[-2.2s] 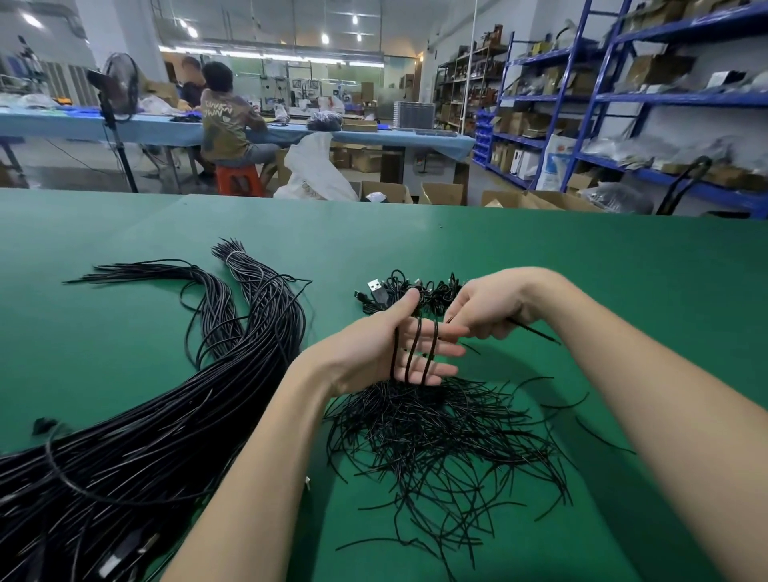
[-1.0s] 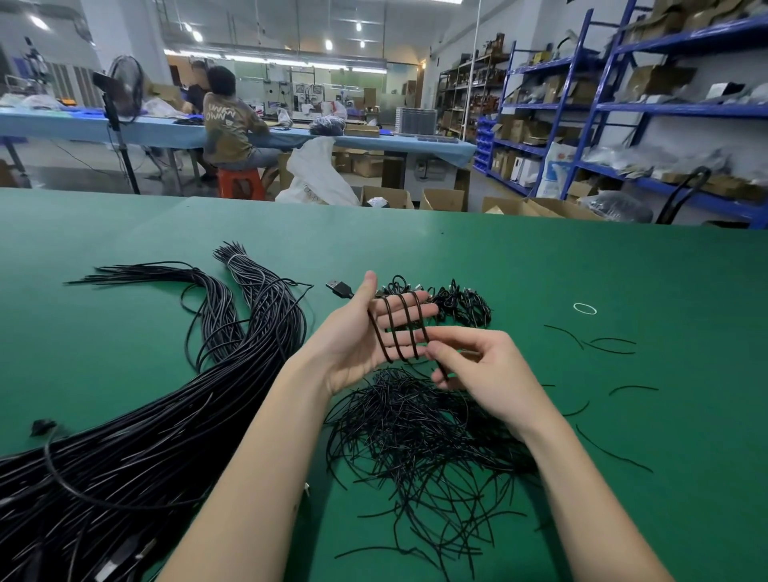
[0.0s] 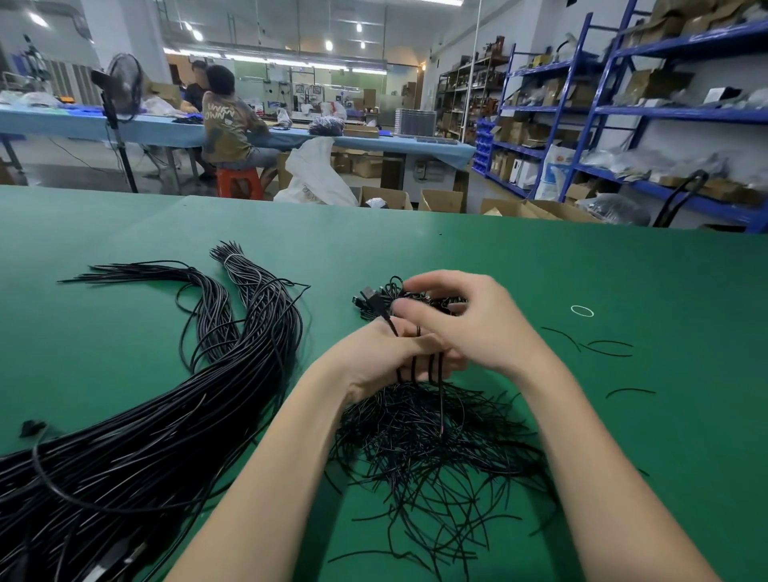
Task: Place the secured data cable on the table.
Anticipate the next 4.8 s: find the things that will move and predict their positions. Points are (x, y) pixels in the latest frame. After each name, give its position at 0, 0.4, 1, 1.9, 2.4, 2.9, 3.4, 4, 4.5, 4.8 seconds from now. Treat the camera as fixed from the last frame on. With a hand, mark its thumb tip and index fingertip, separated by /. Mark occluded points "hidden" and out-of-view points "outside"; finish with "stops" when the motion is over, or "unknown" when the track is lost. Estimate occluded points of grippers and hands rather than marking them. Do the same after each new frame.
black USB data cable: (415, 360) (431, 342) (445, 365) (435, 339) (436, 328) (438, 338) (432, 333) (441, 325) (447, 326) (446, 321)
left hand: (449, 341)/(457, 354) (445, 330)/(455, 346) (451, 331)/(446, 348) (432, 303)/(443, 325) (451, 321)/(454, 339) (456, 338)/(462, 348) (445, 338)/(448, 349) (438, 320)/(446, 331) (452, 334)/(458, 335) (447, 333)/(447, 332)
right hand: (396, 305)/(401, 296) (410, 284)/(417, 304) (427, 297)/(430, 326) (439, 300)/(438, 305) (440, 282)/(438, 299) (429, 309)/(436, 310) (420, 301)/(419, 330) (434, 299)/(438, 307) (442, 300)/(453, 310) (438, 295)/(444, 308)

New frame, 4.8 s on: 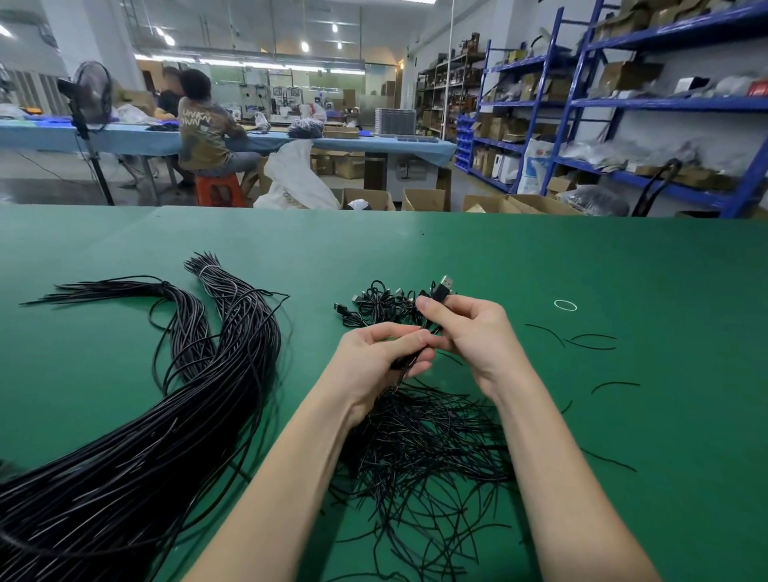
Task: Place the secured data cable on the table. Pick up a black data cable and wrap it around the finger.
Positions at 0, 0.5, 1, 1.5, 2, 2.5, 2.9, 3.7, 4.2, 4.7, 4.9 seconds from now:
black USB data cable: (425, 326) (392, 320) (381, 317) (387, 310) (392, 304) (399, 304) (397, 310) (397, 313) (395, 307) (399, 298) (398, 295)
short black twist tie: hidden (422, 383) (435, 349) (403, 303) (399, 309) (405, 308) (402, 314) (402, 313) (401, 312) (404, 302) (402, 299)
left hand: (427, 339)/(427, 337) (402, 328)/(405, 326) (393, 322)/(394, 320) (394, 316)/(394, 314) (394, 313)/(391, 308) (399, 316)/(397, 312) (399, 321)/(401, 318) (396, 311)/(402, 315) (392, 307)/(396, 304) (393, 302)/(400, 298) (386, 299)/(399, 297)
right hand: (416, 300)/(423, 313) (419, 398)/(426, 391) (438, 331)/(437, 329) (413, 303)/(414, 300) (408, 315)/(399, 310) (410, 312)/(410, 305) (411, 319)/(401, 317) (407, 319)/(408, 312) (406, 319)/(408, 315) (408, 308)/(399, 318) (406, 305)/(400, 315)

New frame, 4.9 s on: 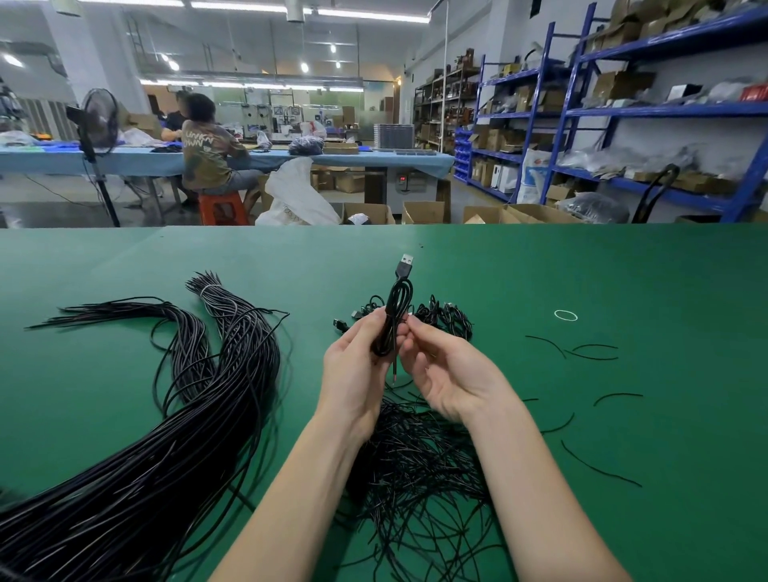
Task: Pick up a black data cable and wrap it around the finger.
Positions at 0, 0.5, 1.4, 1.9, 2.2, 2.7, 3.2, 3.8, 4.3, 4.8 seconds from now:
black USB data cable: (394, 312) (395, 315) (404, 323) (443, 389) (434, 387) (405, 358) (402, 355) (414, 346) (414, 346) (400, 336)
short black twist tie: (398, 316) (400, 318) (408, 322) (418, 377) (423, 377) (408, 346) (406, 337) (413, 339) (414, 335) (400, 330)
left hand: (382, 316)/(395, 313) (385, 317)/(400, 316) (397, 325)/(412, 323) (423, 391)/(425, 389) (421, 384)/(429, 387) (414, 347)/(419, 356) (406, 342)/(405, 338) (415, 353)/(417, 347) (419, 342)/(429, 344) (406, 335)/(409, 334)
right hand: (402, 322)/(396, 331) (405, 324)/(398, 332) (412, 326)/(405, 335) (413, 379)/(412, 377) (420, 367)/(423, 376) (411, 331)/(413, 342) (406, 327)/(411, 337) (417, 345)/(423, 349) (417, 337)/(422, 342) (399, 329)/(399, 329)

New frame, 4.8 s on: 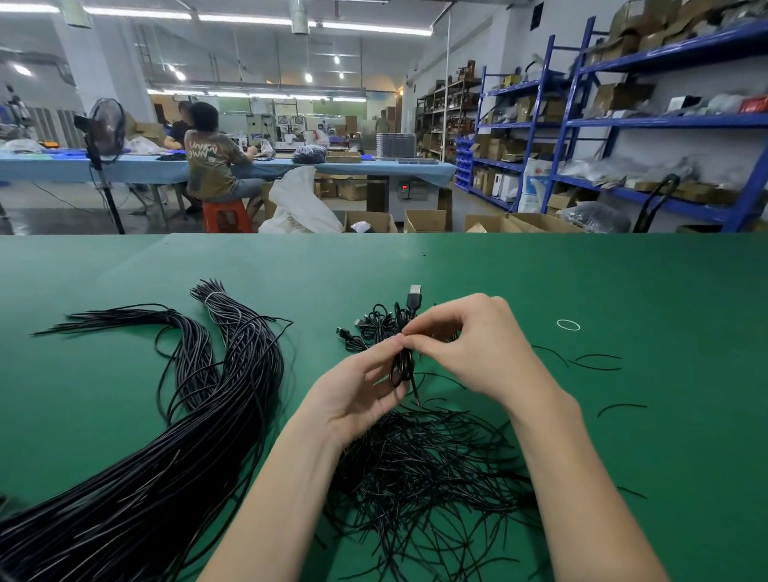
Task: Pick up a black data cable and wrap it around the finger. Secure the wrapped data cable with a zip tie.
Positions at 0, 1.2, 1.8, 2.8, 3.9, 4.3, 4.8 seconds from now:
black USB data cable: (404, 346) (397, 341) (403, 336) (410, 339) (387, 354) (382, 354) (376, 355)
short black twist tie: (404, 340) (400, 339) (407, 341) (412, 341) (393, 349) (386, 348) (382, 352)
left hand: (410, 344)/(413, 344) (399, 349)/(400, 337) (405, 354)/(403, 329) (406, 361)/(408, 335) (389, 342)/(398, 342) (380, 341)/(391, 342) (377, 346)/(388, 349)
right hand: (403, 338)/(403, 339) (403, 335)/(401, 333) (406, 345)/(406, 344) (416, 341)/(414, 342) (397, 352)/(398, 350) (392, 350)/(396, 358) (390, 363)/(388, 347)

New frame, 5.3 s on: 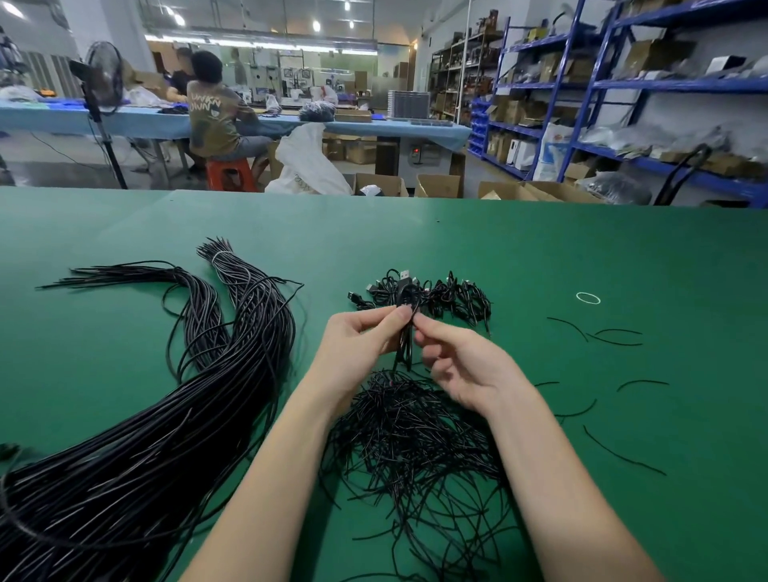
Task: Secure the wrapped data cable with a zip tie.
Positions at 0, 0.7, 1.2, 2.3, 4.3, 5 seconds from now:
black USB data cable: (406, 319) (398, 326) (392, 329) (385, 310) hidden hidden
short black twist tie: (409, 313) (401, 325) (395, 325) (389, 316) hidden hidden
black USB data cable: hidden hidden hidden hidden (327, 314) (387, 343)
left hand: (408, 311)/(413, 314) (397, 320)/(409, 316) (394, 323)/(408, 319) (387, 309)/(384, 302) (372, 311)/(373, 315) (363, 289)/(408, 305)
right hand: (409, 320)/(413, 329) (408, 323)/(409, 325) (401, 337)/(405, 329) (388, 323)/(390, 324) (360, 275)/(346, 286) (453, 326)/(465, 338)

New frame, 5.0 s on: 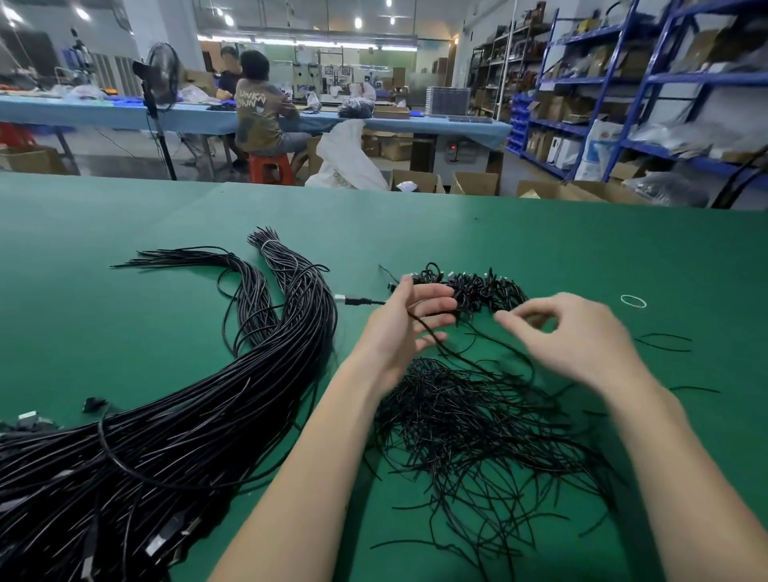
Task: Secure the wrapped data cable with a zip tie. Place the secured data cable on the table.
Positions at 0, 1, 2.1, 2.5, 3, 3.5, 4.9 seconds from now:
black USB data cable: (430, 330) (435, 334) (430, 328) (413, 309) (409, 299) (423, 299) (435, 332)
left hand: (408, 278)/(452, 295) (447, 271)/(500, 325) (434, 267)/(491, 322) (391, 257)/(451, 286) (402, 245)/(448, 259) (406, 253)/(441, 251) (478, 308)/(482, 305)
right hand: (495, 318)/(507, 330) (438, 274)/(444, 283) (466, 308)/(480, 306) (442, 272)/(468, 299) (455, 296)/(451, 346) (439, 310)/(446, 342) (466, 317)/(466, 313)

